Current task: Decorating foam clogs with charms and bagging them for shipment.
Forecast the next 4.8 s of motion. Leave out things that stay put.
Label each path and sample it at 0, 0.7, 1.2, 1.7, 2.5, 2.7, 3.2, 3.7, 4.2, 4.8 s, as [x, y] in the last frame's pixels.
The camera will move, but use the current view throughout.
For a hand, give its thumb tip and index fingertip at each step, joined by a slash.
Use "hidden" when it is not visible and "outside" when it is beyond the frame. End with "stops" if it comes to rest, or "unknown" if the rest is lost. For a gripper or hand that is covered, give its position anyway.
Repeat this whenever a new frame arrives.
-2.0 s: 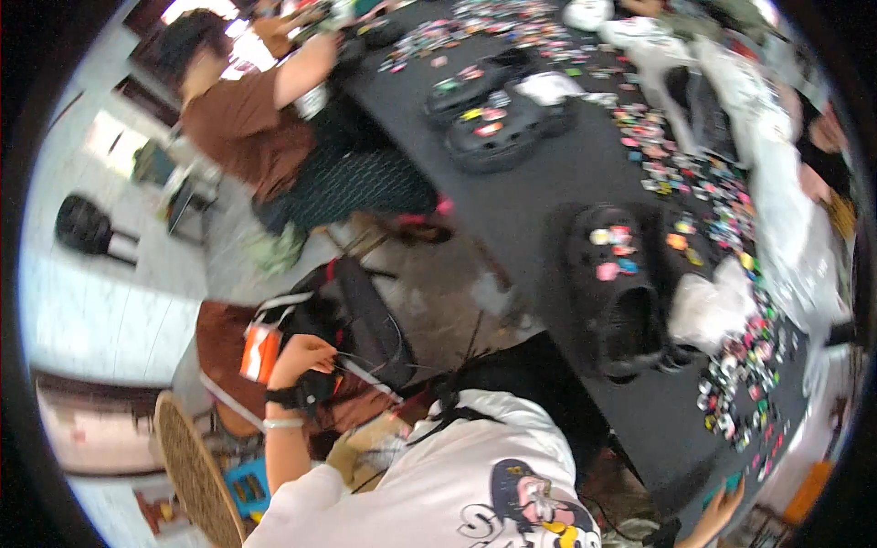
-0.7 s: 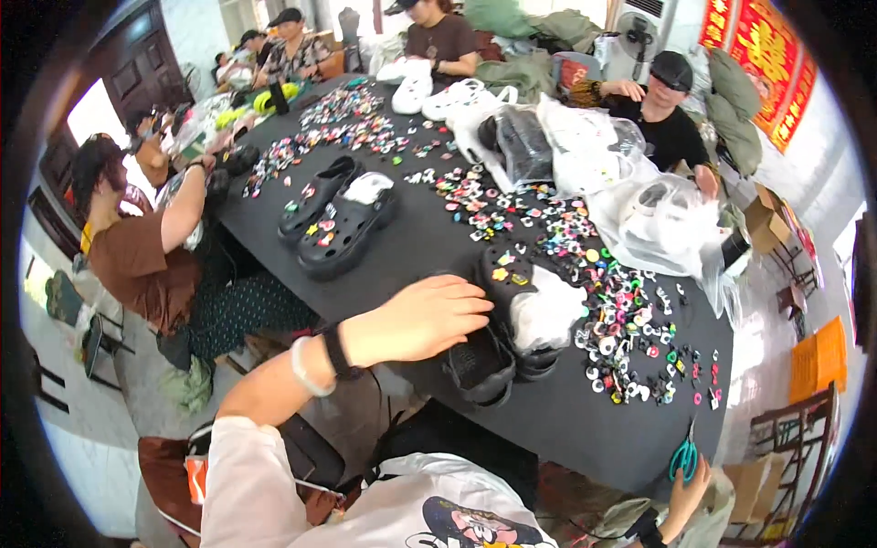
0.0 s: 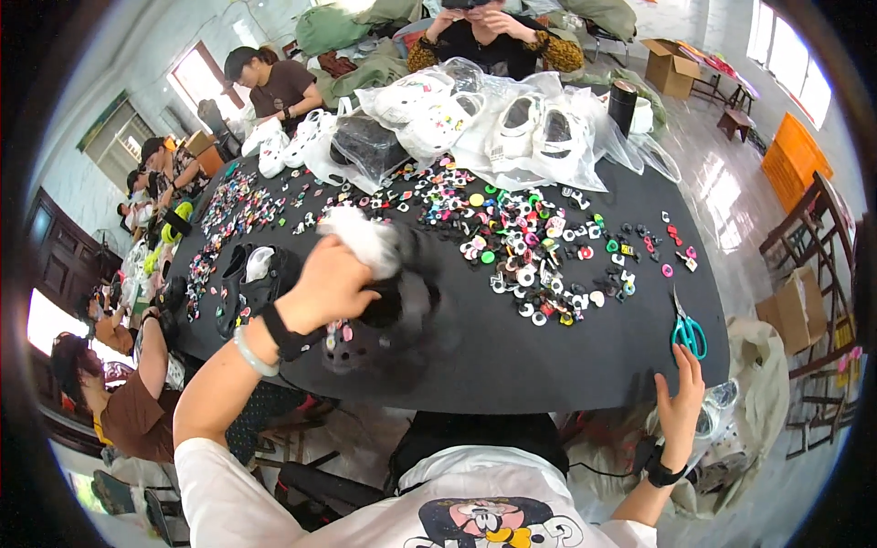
black clog stuffed with white paper: [359, 295] [346, 331] [349, 332] [365, 337] [358, 328] stops
black clog with charms, unstuffed: [408, 288] [410, 308] [411, 310] [421, 299] stops
round white and pink charm: hidden hidden hidden hidden hidden [532, 252] [499, 264] [424, 349] [353, 394] [337, 342]
left hand: [373, 296]/[371, 278] [336, 281]/[330, 271] [388, 408]/[329, 354] [401, 422]/[342, 353] [363, 380]/[345, 343] [364, 380]/[344, 344] unknown
right hand: [664, 379]/[680, 346] [484, 408]/[474, 368] [447, 396]/[457, 337] [539, 337]/[538, 306] [535, 280]/[530, 265] [545, 259]/[542, 250] [515, 268]/[508, 264] [456, 352]/[444, 346] [391, 399]/[386, 375] [472, 357]/[467, 340]

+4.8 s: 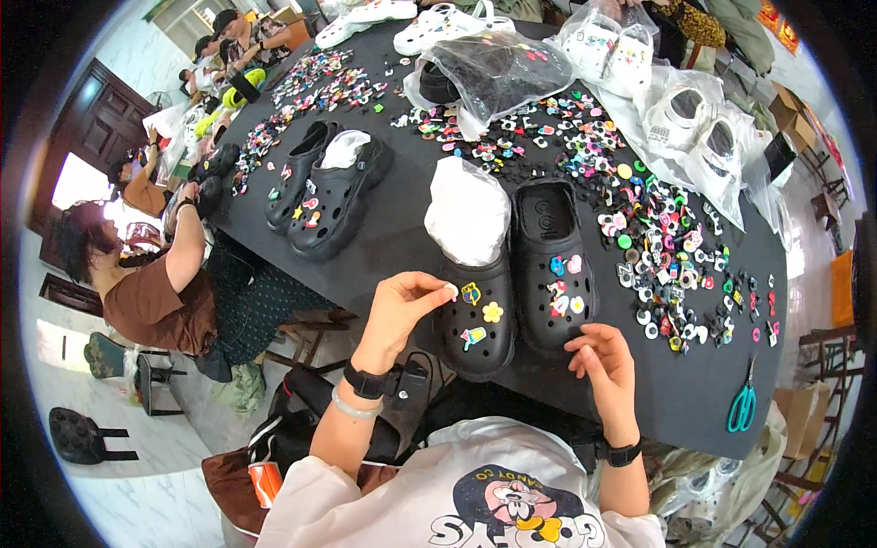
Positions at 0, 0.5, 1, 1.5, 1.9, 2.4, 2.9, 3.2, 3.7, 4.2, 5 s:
left hand: [446, 291]/[446, 285] [446, 292]/[440, 264] [451, 300]/[442, 262] [457, 304]/[446, 255] [443, 290]/[435, 268] [440, 286]/[438, 272] [451, 294]/[448, 274] [443, 298]/[438, 277] [411, 293]/[415, 279] [421, 291]/[423, 277] [435, 289]/[437, 273]
right hand: [583, 350]/[583, 329] [583, 346]/[584, 331] [569, 359]/[570, 345] [571, 361]/[571, 352] [586, 364]/[588, 338] [624, 254]/[625, 245] [632, 273]/[636, 256] [648, 315]/[651, 297] [683, 336]/[691, 319] [645, 286]/[653, 276] [637, 324]/[643, 312]

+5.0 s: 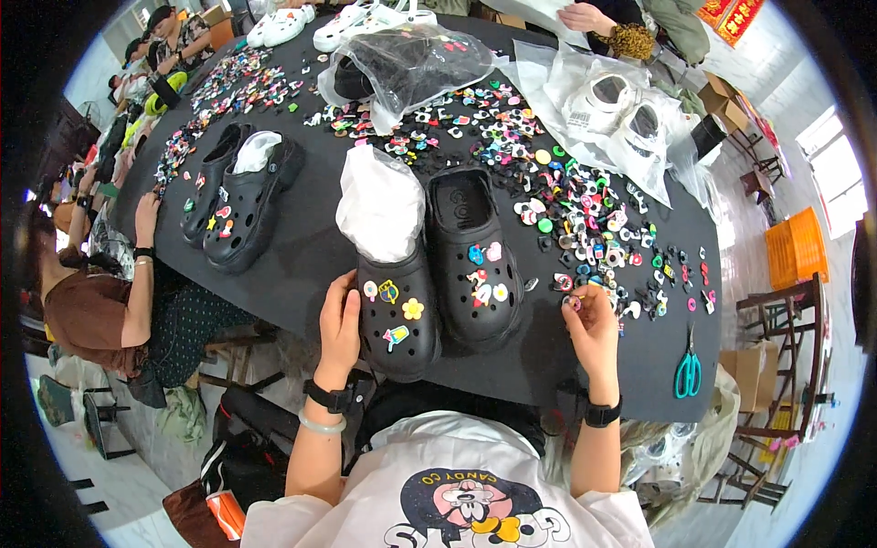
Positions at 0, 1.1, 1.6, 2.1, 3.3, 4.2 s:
black clog stuffed with white paper: [391, 270] [391, 270] [391, 270] [391, 270] [391, 270] [367, 253]
black clog with charms, unstuffed: [473, 258] [473, 258] [473, 258] [473, 258] [473, 258] [451, 268]
round white and pink charm: [370, 289] [370, 289] [370, 289] [370, 289] [370, 289] [346, 266]
pink donut charm: [573, 303] [410, 390] [379, 318] [382, 311] [376, 330] [348, 287]
left hand: [354, 291]/[355, 273] [406, 395]/[408, 386] [371, 324]/[376, 321] [376, 312]/[373, 311] [374, 329]/[364, 297] [384, 354]/[324, 273]
right hand: [566, 306]/[572, 293] [417, 402]/[405, 359] [513, 357]/[523, 314] [532, 356]/[539, 323] [516, 366]/[523, 343] [471, 345]/[500, 270]

